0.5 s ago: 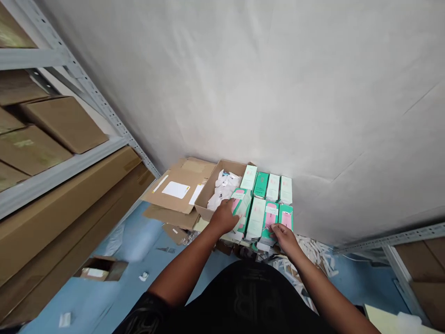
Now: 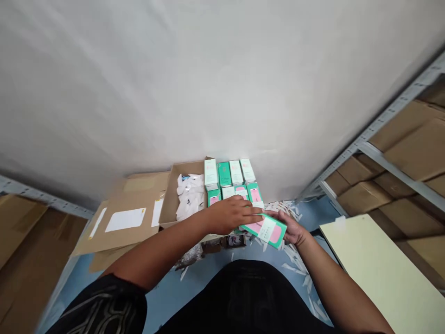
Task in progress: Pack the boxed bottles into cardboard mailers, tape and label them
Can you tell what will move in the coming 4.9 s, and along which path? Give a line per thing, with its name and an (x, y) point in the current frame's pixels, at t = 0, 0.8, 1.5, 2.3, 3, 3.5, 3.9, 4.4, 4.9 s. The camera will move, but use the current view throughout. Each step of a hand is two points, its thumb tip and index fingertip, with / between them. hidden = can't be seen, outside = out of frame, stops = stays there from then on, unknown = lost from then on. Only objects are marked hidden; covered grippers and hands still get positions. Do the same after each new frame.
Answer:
green and pink bottle box: (267, 229) outside (434, 279) (444, 287) outside outside outside outside outside
left hand: (246, 227)/(263, 221) outside/(429, 253) (420, 278)/(438, 266) (431, 284)/outside (421, 273)/(429, 280) (414, 273)/(434, 278) (424, 277)/(443, 286) (434, 279)/(436, 279) (442, 276)/(440, 277)
right hand: (278, 208)/(260, 214) outside/(427, 262) (407, 287)/(419, 281) (403, 289)/(414, 283) (399, 283)/(414, 288) (435, 299)/(436, 294) outside/(442, 301) (441, 300)/(435, 290) (441, 298)/(439, 291)

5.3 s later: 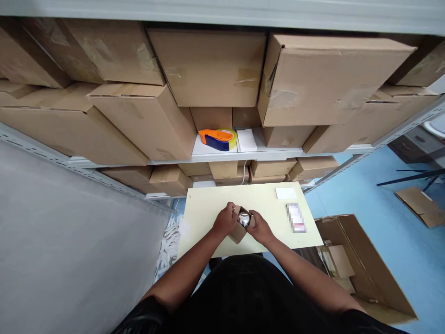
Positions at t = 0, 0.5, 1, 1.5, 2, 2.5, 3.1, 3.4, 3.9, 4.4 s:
green and pink bottle box: (241, 225) (243, 226) (247, 224) (238, 222) (229, 231) stops
white bottle with metal cap: (244, 219) (244, 221) (246, 218) (238, 207) (241, 196) (238, 196) (239, 199) (241, 196) (237, 199) (237, 198)
left hand: (234, 214)/(236, 208) (242, 227)/(242, 220) (244, 227)/(243, 220) (238, 214)/(238, 205) (220, 189)/(224, 178) (243, 195)/(238, 188) (240, 196)/(239, 187) (245, 198)/(237, 185) (240, 195)/(235, 188) (240, 196)/(234, 185)
right hand: (247, 227)/(248, 211) (243, 236)/(245, 213) (243, 230)/(244, 214) (240, 227)/(241, 212) (262, 196)/(240, 209) (238, 216)/(245, 196) (241, 220)/(241, 203) (237, 219)/(246, 202) (239, 220)/(246, 202) (245, 212)/(243, 202)

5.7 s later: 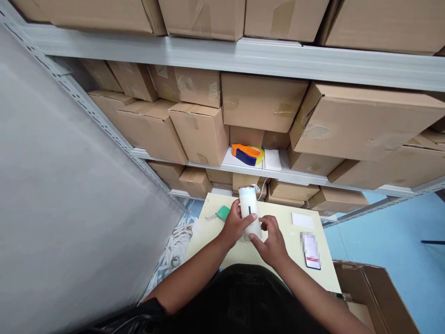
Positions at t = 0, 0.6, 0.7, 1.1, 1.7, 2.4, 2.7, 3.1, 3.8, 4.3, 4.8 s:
green and pink bottle box: (223, 213) (223, 213) (223, 213) (234, 221) (237, 224) (245, 214) (243, 215) (242, 214) (240, 216) (239, 211) (238, 210)
white bottle with metal cap: (250, 212) (250, 232) (248, 233) (262, 228) (274, 235) (267, 224) (259, 215) (252, 217) (242, 218) (239, 214) (239, 211)
left hand: (256, 215)/(246, 203) (247, 229)/(256, 220) (247, 229)/(255, 224) (224, 210)/(221, 211) (225, 209)/(226, 209) (235, 222)/(241, 220) (238, 226)/(245, 225) (236, 223)/(241, 223) (230, 219)/(235, 218) (230, 217)/(230, 206) (233, 215)/(235, 209)
right hand: (251, 234)/(258, 221) (261, 208)/(254, 201) (258, 211)/(252, 206) (265, 215)/(269, 207) (278, 221)/(284, 215) (271, 215)/(277, 206) (263, 211)/(271, 203) (250, 220)/(261, 206) (239, 226)/(241, 209) (244, 213)/(246, 206) (241, 212)/(245, 209)

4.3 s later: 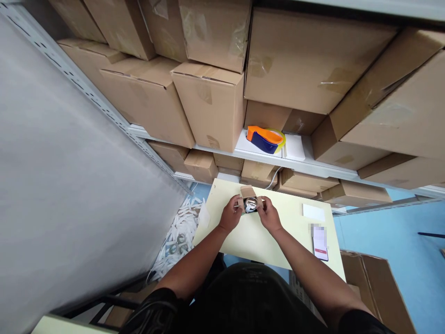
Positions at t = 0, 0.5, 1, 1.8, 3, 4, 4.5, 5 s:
green and pink bottle box: (250, 202) (249, 201) (249, 201) (249, 201) (250, 201) (250, 202) (243, 200) (227, 186)
left hand: (241, 207)/(240, 196) (245, 206)/(247, 200) (247, 208)/(246, 197) (245, 207)/(246, 196) (244, 203)/(249, 191) (243, 214)/(247, 203) (239, 213)/(235, 196) (221, 198)/(220, 182)
right hand: (257, 205)/(259, 197) (253, 203)/(257, 200) (252, 203)/(257, 200) (250, 201)/(258, 198) (253, 208)/(251, 201) (257, 208)/(255, 200) (246, 210)/(244, 200) (227, 196)/(228, 187)

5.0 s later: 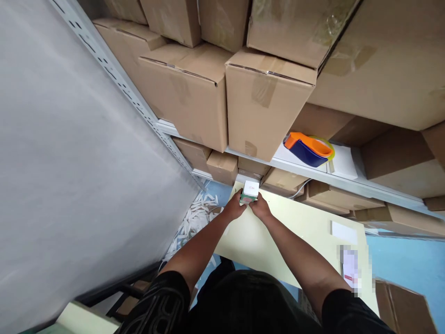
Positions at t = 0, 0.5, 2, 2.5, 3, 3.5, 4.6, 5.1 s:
left hand: (245, 205)/(244, 188) (241, 210)/(236, 196) outside unknown
right hand: (251, 204)/(251, 193) (261, 218)/(261, 210) outside unknown

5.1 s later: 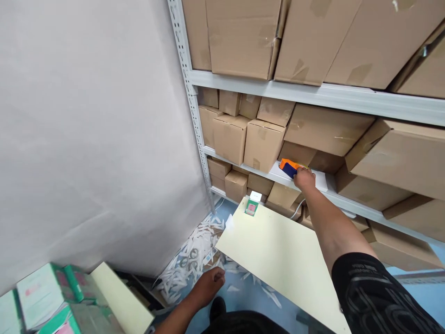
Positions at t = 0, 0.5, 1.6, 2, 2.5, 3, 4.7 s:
orange and blue tape dispenser: (290, 169) (309, 209) (319, 273) (329, 287) hidden hidden hidden
left hand: (225, 280)/(226, 279) (248, 272)/(248, 270) (258, 291)/(258, 287) (253, 316)/(252, 307) outside unknown
right hand: (296, 175)/(297, 171) (312, 223)/(313, 216) (310, 283)/(308, 269) (281, 272)/(277, 262) outside unknown

